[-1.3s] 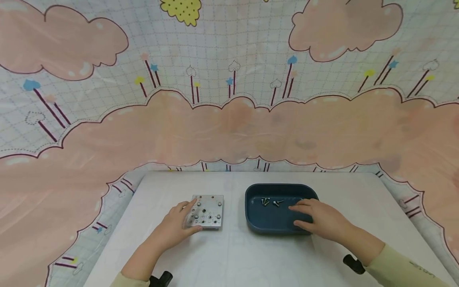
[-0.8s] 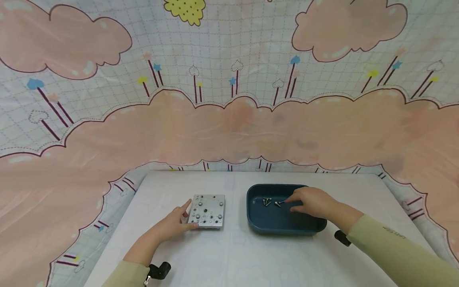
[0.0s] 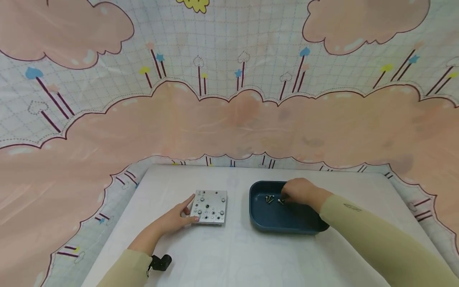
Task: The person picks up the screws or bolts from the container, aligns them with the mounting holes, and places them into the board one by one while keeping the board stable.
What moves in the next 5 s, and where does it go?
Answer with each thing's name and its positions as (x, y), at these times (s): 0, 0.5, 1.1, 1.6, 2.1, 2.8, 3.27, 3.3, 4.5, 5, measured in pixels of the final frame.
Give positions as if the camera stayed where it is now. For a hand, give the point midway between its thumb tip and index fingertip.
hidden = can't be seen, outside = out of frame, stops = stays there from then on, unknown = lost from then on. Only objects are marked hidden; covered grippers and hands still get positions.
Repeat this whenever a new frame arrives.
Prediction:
small silver screw: (284, 200) (284, 200) (279, 198) (279, 196) (273, 192) (249, 190) (229, 191) (227, 191) (204, 191) (204, 191)
right hand: (280, 201) (279, 201) (276, 202) (274, 198) (267, 192) (243, 190) (223, 189) (222, 188) (199, 188) (199, 192)

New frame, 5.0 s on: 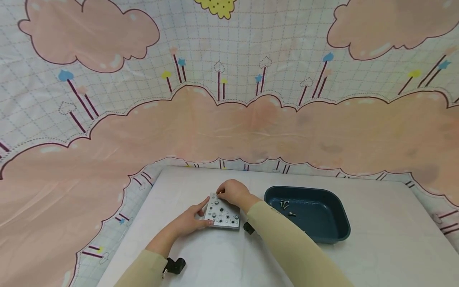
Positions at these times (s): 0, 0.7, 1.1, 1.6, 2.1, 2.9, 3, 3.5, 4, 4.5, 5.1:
small silver screw: (293, 214) (293, 214) (293, 214) (293, 214) (292, 213) (291, 213) (291, 212) (292, 210) (283, 203) (265, 198) (240, 201)
right hand: (213, 195) (225, 186) (260, 189) (288, 203) (287, 213) (285, 215) (285, 214) (287, 210) (278, 202) (259, 198) (234, 202)

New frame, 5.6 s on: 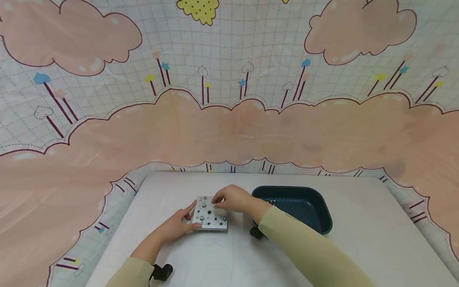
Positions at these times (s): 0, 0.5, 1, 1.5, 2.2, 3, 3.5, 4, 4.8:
right hand: (208, 206) (204, 211) (203, 212) (204, 213) (209, 205) (266, 194) (269, 202) (266, 208) (266, 210)

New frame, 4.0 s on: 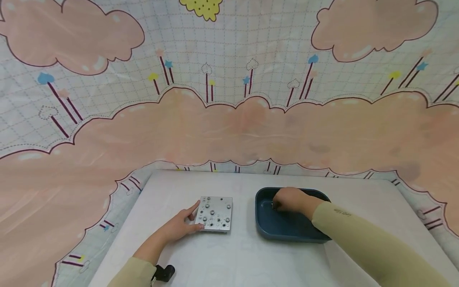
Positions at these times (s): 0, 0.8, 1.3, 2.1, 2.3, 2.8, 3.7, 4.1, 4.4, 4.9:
small silver screw: (275, 206) (276, 207) (275, 208) (274, 201) (272, 198) (256, 195) (222, 196) stops
right hand: (271, 209) (271, 211) (269, 212) (268, 202) (267, 198) (250, 196) (217, 196) stops

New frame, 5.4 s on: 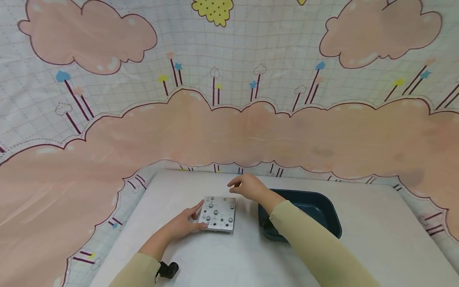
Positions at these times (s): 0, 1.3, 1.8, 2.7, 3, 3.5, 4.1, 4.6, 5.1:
small silver screw: (271, 207) (271, 207) (270, 206) (268, 206) (269, 206) (270, 202) (266, 196) (244, 194) (215, 197)
right hand: (224, 189) (268, 205) (264, 210) (263, 209) (263, 209) (265, 205) (261, 198) (238, 195) (210, 198)

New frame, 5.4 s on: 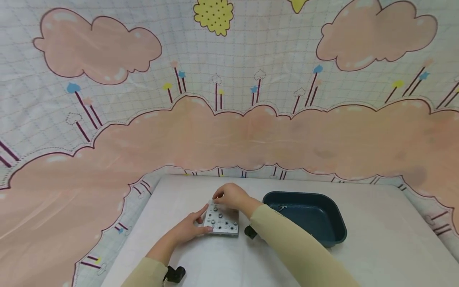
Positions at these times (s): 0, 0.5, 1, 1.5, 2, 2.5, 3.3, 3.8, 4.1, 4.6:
right hand: (209, 201) (207, 203) (207, 202) (207, 203) (207, 203) (219, 194) (281, 205) (281, 209) (281, 209) (284, 212)

